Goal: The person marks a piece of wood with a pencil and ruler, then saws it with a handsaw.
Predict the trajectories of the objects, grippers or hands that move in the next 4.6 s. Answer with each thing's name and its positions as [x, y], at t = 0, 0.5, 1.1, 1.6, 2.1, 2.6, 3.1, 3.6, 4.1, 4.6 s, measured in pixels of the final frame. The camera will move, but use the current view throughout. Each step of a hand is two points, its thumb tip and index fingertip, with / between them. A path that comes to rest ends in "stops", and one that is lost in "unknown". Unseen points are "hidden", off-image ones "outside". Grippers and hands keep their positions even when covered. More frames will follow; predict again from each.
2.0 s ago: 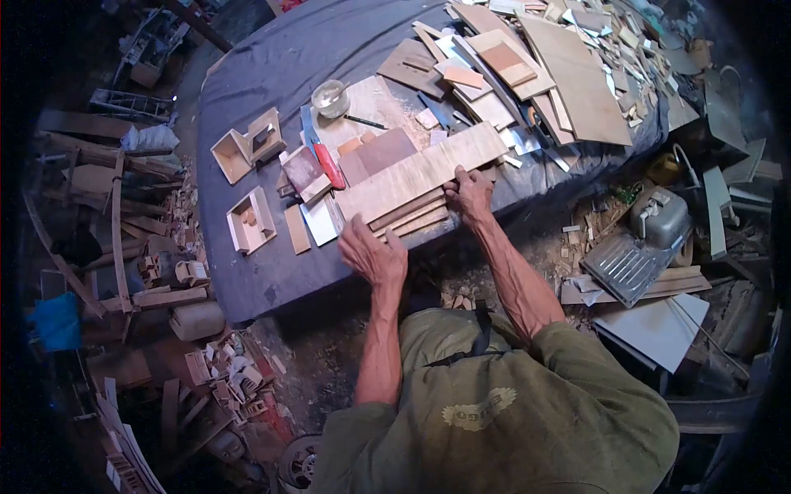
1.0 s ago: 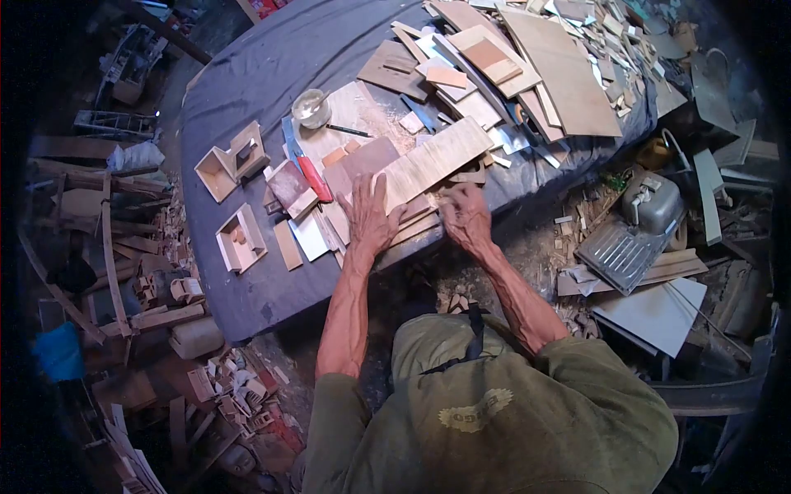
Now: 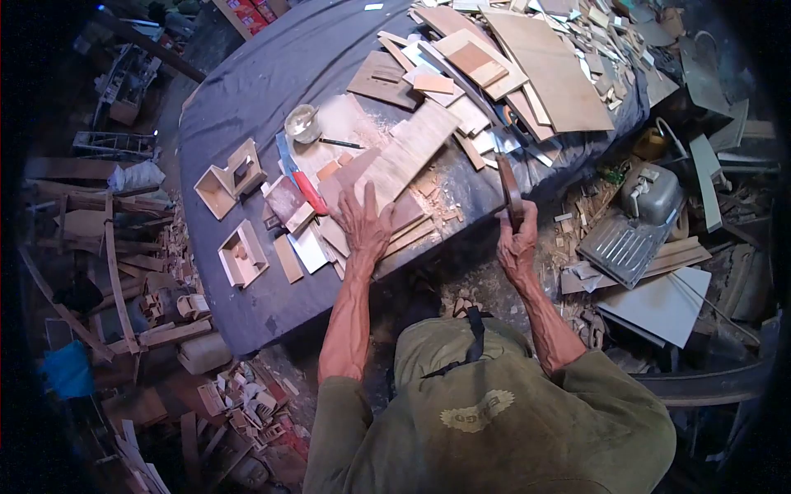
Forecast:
long light plywood strip: [399, 163] [409, 176] [406, 180] stops
small saw with brown wooden handle: [506, 177] [380, 176] [443, 172] [444, 209] [437, 205] [434, 210] [436, 212] [435, 212] [430, 203] [428, 201]
left hand: [389, 207]/[369, 184] [399, 216]/[381, 189] [406, 207]/[381, 180] [401, 209]/[378, 183] [394, 172]/[388, 169] stops
right hand: [505, 213]/[512, 208] [399, 225]/[399, 203] [455, 210]/[462, 210] [468, 233]/[471, 230] [456, 235]/[461, 213] [451, 245]/[456, 222] [450, 245]/[455, 219] [450, 246]/[456, 219] [445, 237]/[450, 214] [446, 233]/[450, 209]

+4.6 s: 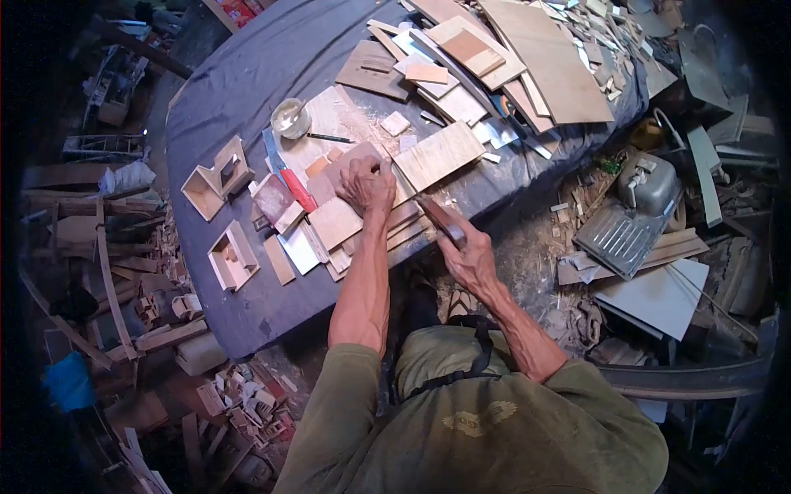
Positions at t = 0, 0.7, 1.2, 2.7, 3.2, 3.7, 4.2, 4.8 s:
small saw with brown wooden handle: [423, 200] [419, 193] [421, 198] [415, 195] [420, 195] [428, 209] [436, 212] [435, 211]
right hand: [442, 234]/[446, 208] [438, 230]/[439, 203] [440, 236]/[440, 209] [432, 230]/[435, 201] [436, 233]/[437, 205] [451, 246]/[454, 215] stops

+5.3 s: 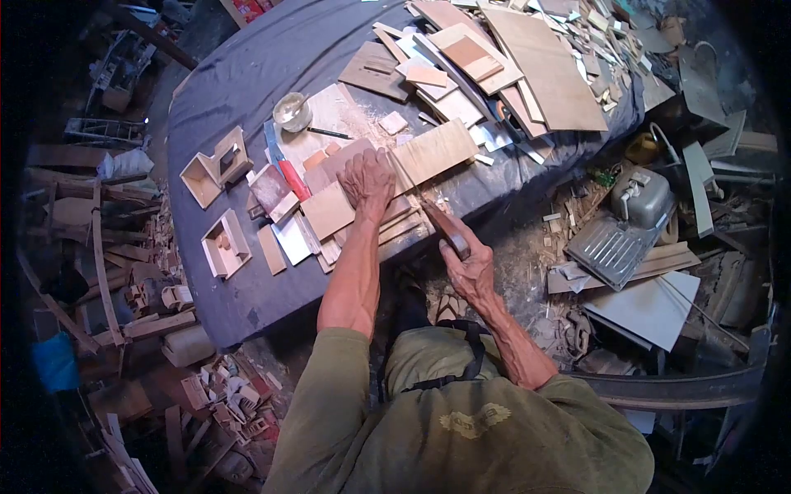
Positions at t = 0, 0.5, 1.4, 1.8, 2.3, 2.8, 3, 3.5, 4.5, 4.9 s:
small saw with brown wooden handle: [428, 207] [425, 207] [419, 204] [413, 192] [408, 181] [417, 198] [408, 182] [414, 195] [417, 195] [410, 184]
right hand: [445, 245]/[449, 217] [444, 244]/[449, 217] [436, 246]/[442, 214] [431, 231]/[434, 202] [423, 219]/[427, 191] [433, 235]/[438, 206] [425, 215]/[426, 188] [432, 235]/[436, 204] [430, 235]/[435, 206] [426, 224]/[427, 196]

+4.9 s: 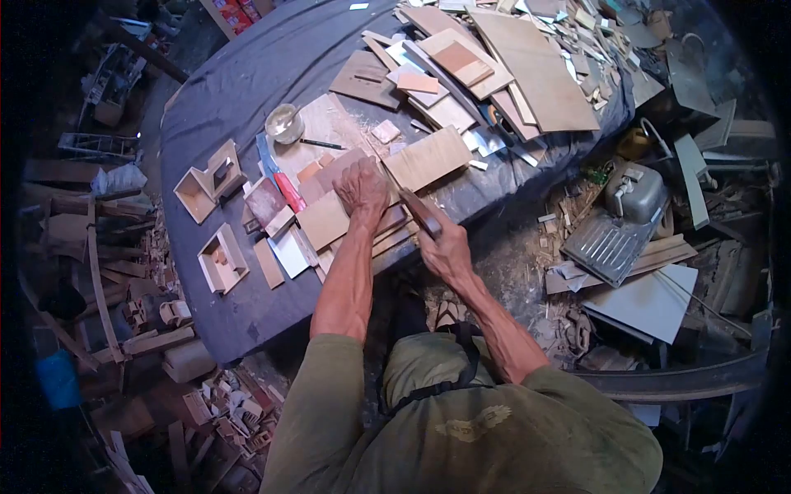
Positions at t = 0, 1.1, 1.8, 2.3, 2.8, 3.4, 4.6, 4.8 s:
long light plywood strip: [386, 180] [375, 178] [379, 185] [380, 195] stops
small saw with brown wooden handle: [405, 193] [492, 168] [447, 177] [457, 189] stops
large handsaw with black and orange handle: [476, 103] [476, 103] [476, 103] [476, 103] [472, 96] [438, 54] [489, 210] [506, 197]
left hand: [373, 165]/[369, 168] [356, 171]/[350, 172] [354, 171]/[353, 176] [356, 178]/[349, 176] [345, 186]/[346, 172] [344, 184]/[338, 172] [497, 199]/[482, 213] [406, 225]/[376, 188]
right hand: [424, 233]/[423, 204] [486, 201]/[498, 171] [456, 178]/[459, 161] [505, 148]/[511, 134] [489, 128]/[499, 114] [468, 95]/[474, 98] [514, 303]/[532, 274] [541, 305]/[557, 276]

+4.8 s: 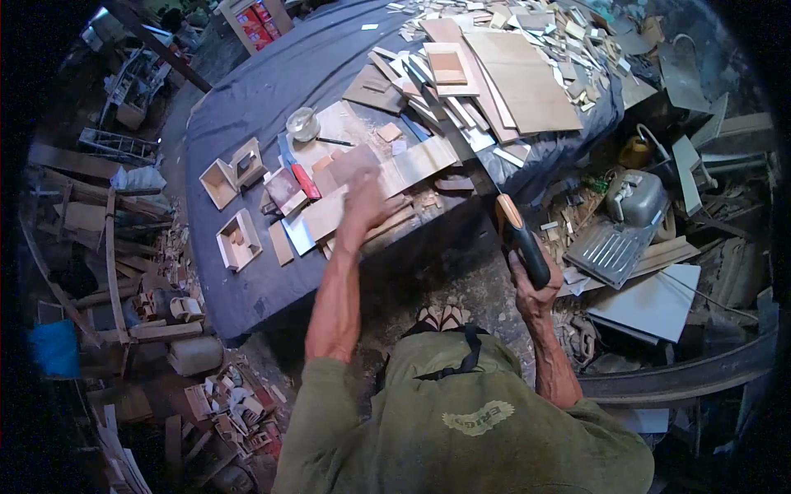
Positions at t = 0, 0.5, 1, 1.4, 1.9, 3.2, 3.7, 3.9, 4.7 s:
long light plywood strip: [382, 184] [370, 174] [377, 173] [383, 171] stops
large handsaw with black and orange handle: [480, 167] [490, 175] [454, 195] [435, 214] [438, 213] [428, 215] [426, 221] stops
left hand: [400, 200]/[376, 170] [364, 198]/[353, 158] [372, 196]/[363, 169] [378, 193]/[367, 165] [373, 193]/[365, 167] [379, 176]/[366, 162] [372, 161]/[365, 159] stops
right hand: [515, 255]/[528, 230] [522, 258]/[530, 252] [494, 279]/[508, 253] [476, 286]/[489, 260] [477, 289]/[489, 263] [469, 291]/[483, 263] [466, 296]/[480, 268] [466, 298]/[481, 268] [465, 302]/[477, 263]

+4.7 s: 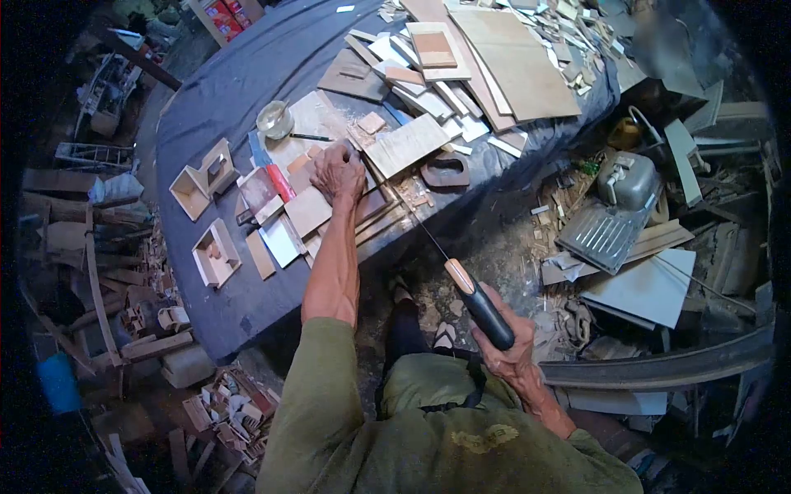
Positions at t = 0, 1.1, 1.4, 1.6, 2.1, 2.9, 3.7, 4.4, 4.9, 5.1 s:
large handsaw with black and orange handle: [434, 243] [426, 224] [433, 240] [424, 222] [425, 229] [427, 231] [419, 220] [420, 225] [416, 217] [419, 225]
right hand: [472, 324]/[486, 282] [467, 304]/[477, 260] [472, 318]/[481, 276] [466, 304]/[474, 259] [459, 308]/[469, 264] [466, 309]/[472, 268] [457, 302]/[464, 259] stops

